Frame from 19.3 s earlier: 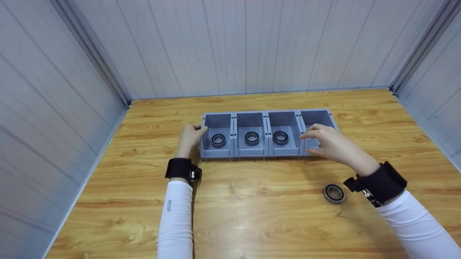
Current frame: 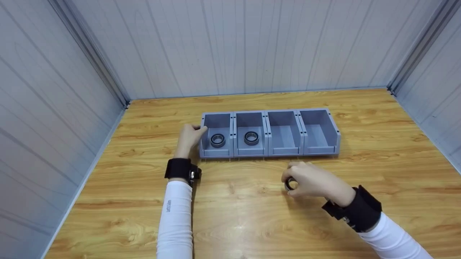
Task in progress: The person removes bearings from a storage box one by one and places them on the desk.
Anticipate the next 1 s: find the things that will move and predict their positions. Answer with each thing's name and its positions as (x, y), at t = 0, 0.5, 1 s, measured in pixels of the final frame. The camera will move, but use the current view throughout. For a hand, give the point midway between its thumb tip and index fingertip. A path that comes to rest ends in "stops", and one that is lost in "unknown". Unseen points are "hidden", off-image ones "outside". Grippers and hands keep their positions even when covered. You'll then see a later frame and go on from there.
right hand: (284, 187) (281, 192) (282, 197)

